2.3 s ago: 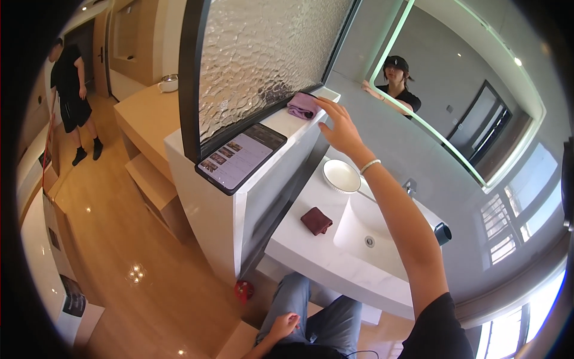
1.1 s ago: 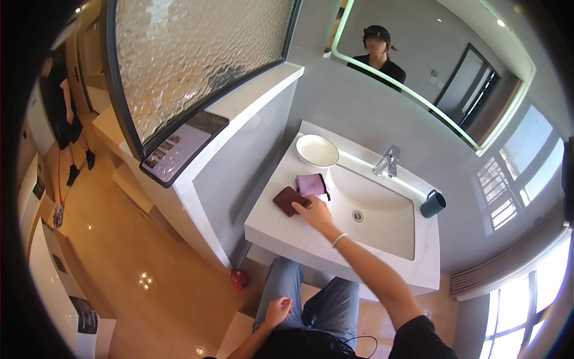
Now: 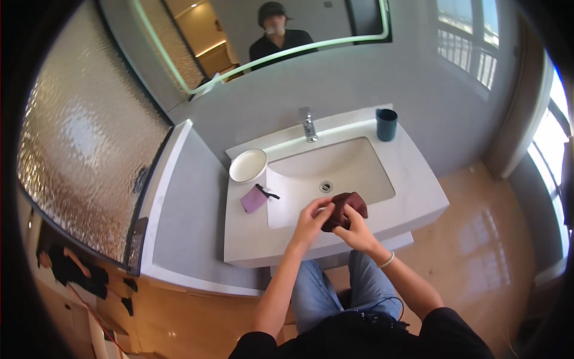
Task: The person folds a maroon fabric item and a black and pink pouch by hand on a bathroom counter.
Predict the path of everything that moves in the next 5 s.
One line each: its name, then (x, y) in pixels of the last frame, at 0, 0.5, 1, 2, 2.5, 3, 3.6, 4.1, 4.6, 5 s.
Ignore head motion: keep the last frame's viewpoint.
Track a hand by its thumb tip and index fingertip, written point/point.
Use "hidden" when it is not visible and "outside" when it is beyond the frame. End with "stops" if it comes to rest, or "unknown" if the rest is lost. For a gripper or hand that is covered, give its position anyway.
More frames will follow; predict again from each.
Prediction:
maroon cloth: (345, 209) (348, 210) (323, 201) (333, 195) (323, 208) (277, 222) (328, 196) (337, 164) (342, 179) (330, 240)
left hand: (330, 204)/(330, 198) (335, 203)/(336, 199) (310, 176)/(312, 173) (342, 166)/(357, 168) (326, 165)/(335, 166) (322, 129)/(333, 136) (304, 157)/(296, 152) (287, 127)/(286, 131) (280, 143)/(283, 146) (292, 275)/(294, 272)
right hand: (335, 229)/(331, 212) (352, 209)/(356, 205) (340, 198)/(344, 196) (366, 163)/(364, 151) (373, 172)/(372, 167) (357, 178)/(345, 145) (350, 154)/(356, 152) (359, 116)/(375, 124) (379, 151)/(384, 147) (403, 255)/(402, 249)

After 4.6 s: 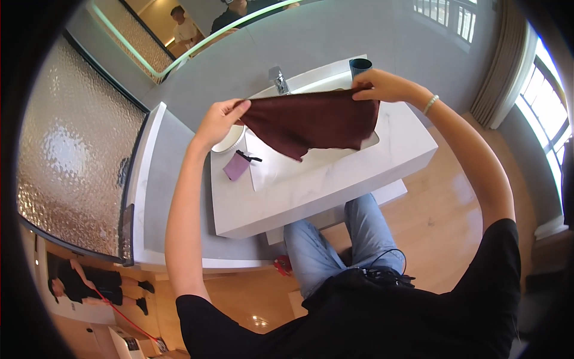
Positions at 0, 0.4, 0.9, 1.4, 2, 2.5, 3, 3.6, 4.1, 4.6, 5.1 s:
maroon cloth: (312, 122) (328, 195) (330, 187) (332, 188) (315, 169) (324, 179) (324, 183) (324, 178) (320, 187) stops
left hand: (250, 104)/(254, 107) (284, 237)/(285, 233) (283, 207)/(282, 204) (287, 201)/(282, 199) (269, 185)/(266, 183) (282, 209)/(286, 204) (281, 215)/(282, 212) (279, 187)/(276, 183) (274, 187)/(267, 185) (307, 192)/(297, 174) (299, 204)/(300, 198)
right hand: (354, 97)/(358, 93) (395, 202)/(394, 196) (374, 164)/(374, 162) (363, 157)/(363, 150) (359, 122)/(363, 117) (378, 173)/(374, 170) (381, 179)/(378, 176) (362, 157)/(359, 149) (353, 163)/(354, 151) (326, 179)/(325, 163) (334, 190)/(332, 185)

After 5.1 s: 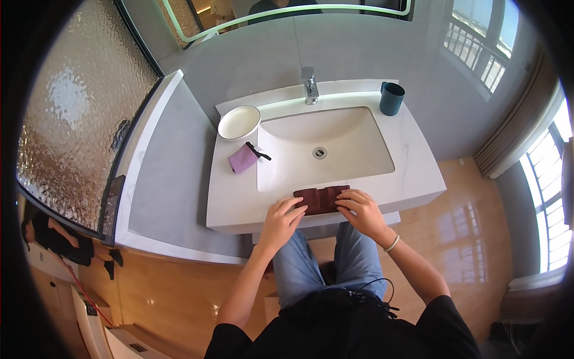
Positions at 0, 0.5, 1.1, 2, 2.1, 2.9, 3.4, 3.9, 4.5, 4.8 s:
maroon cloth: (321, 200) (322, 201) (335, 198) (347, 191) (348, 181) (309, 167) (225, 202) stops
pink and black cloth: (243, 159) (243, 159) (243, 159) (243, 159) (243, 159) (243, 159) (243, 159) (244, 158) (335, 183) (351, 208)
left hand: (302, 214)/(304, 208) (297, 216)/(292, 206) (328, 189)/(316, 193) (346, 189)/(340, 178) (347, 177)/(342, 167) (302, 159)/(302, 154) (239, 205)/(228, 189) (248, 167)/(237, 152) (320, 169)/(326, 182) (337, 200)/(347, 207)
right hand: (341, 209)/(340, 204) (352, 214)/(347, 198) (342, 200)/(350, 198) (356, 190)/(356, 176) (354, 183)/(354, 171) (336, 170)/(329, 174) (339, 204)/(337, 210) (354, 242)/(351, 245) (365, 224)/(366, 200) (349, 193)/(350, 185)

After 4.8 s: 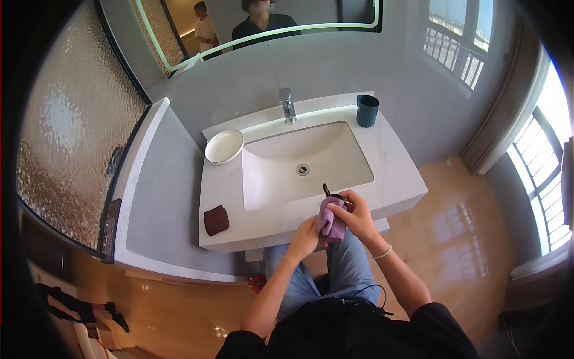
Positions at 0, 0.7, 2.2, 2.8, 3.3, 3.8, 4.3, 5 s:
pink and black cloth: (333, 219) (307, 227) (307, 157) (319, 222) (318, 222) (330, 213) (312, 205) (303, 206)
left hand: (319, 213)/(330, 219) (281, 215)/(304, 210) (268, 152)/(276, 139) (310, 253)/(307, 247) (314, 252)/(310, 247) (318, 196)/(317, 190) (270, 190)/(262, 187) (262, 222)/(257, 218)
right hand: (330, 205)/(331, 198) (316, 227)/(325, 224) (355, 121)/(353, 129) (360, 236)/(357, 231) (367, 230)/(365, 230) (377, 208)/(367, 194) (354, 173)/(356, 168) (351, 198)/(350, 194)

